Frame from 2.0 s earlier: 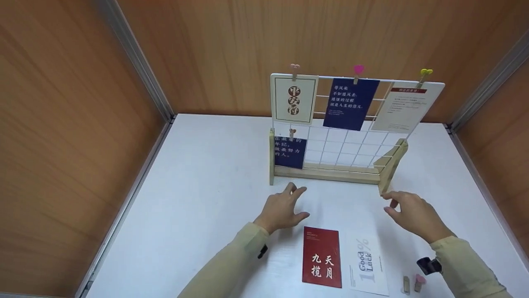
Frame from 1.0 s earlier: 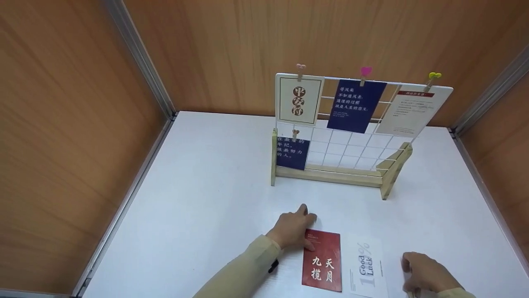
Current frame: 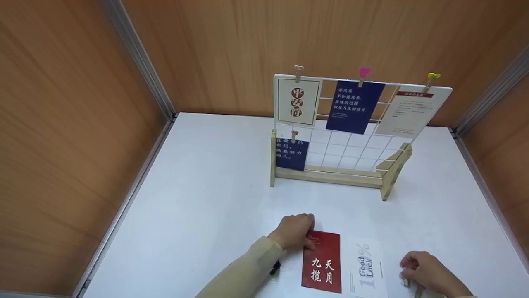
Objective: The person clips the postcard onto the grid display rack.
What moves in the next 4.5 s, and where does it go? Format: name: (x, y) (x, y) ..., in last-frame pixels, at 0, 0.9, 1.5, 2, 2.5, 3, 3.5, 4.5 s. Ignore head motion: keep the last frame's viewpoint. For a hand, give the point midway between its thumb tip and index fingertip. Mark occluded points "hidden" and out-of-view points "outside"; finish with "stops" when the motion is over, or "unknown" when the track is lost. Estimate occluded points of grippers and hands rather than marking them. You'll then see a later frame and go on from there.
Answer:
red postcard with white Chinese characters: (322, 262) (318, 253) (320, 234) (321, 225) (327, 205) (334, 182) (337, 164) (337, 156)
wooden clip with grey heart: (406, 281) (406, 255) (406, 248) (407, 249) (410, 250) (410, 254) (412, 256) (403, 244)
left hand: (311, 240) (309, 228) (311, 210) (313, 201) (318, 186) (324, 169) (326, 154) (320, 142)
right hand: (398, 272) (399, 255) (404, 247) (408, 247) (410, 248) (410, 253) (410, 254) (401, 241)

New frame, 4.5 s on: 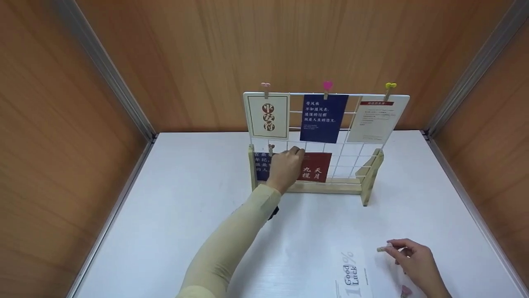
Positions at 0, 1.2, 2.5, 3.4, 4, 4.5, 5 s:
wooden clip with grey heart: (384, 248) (326, 164) (314, 155) stops
right hand: (382, 245) (323, 161) (310, 153) (310, 150) (315, 153) (319, 157) (333, 160)

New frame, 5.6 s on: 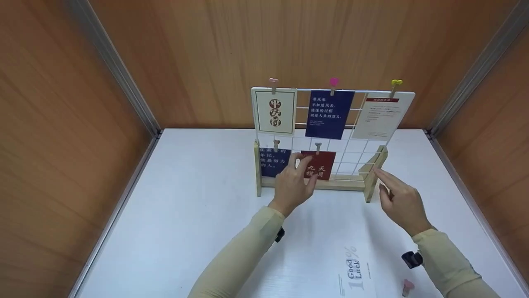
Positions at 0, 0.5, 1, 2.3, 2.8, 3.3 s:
left hand: (311, 166) (319, 180) (333, 201) (345, 248) (345, 252) (346, 245)
right hand: (375, 178) (405, 201) (403, 251) unknown

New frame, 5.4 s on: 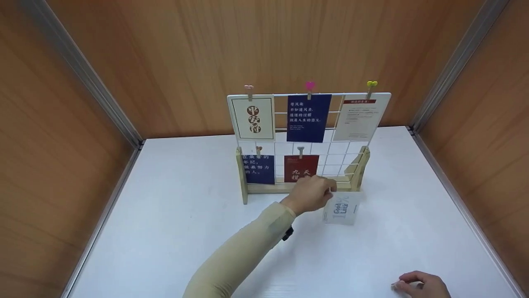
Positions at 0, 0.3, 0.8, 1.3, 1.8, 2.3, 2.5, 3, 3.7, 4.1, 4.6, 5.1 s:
white Good Luck postcard: (341, 208) (340, 191) (341, 173) stops
wooden clip with pink heart: hidden (395, 284) (391, 284) (392, 286) (394, 289) (393, 280) (390, 263) (370, 205) (357, 166) (351, 160) (345, 155) (344, 155)
left hand: (331, 193) (329, 180) (330, 164) (330, 154) stops

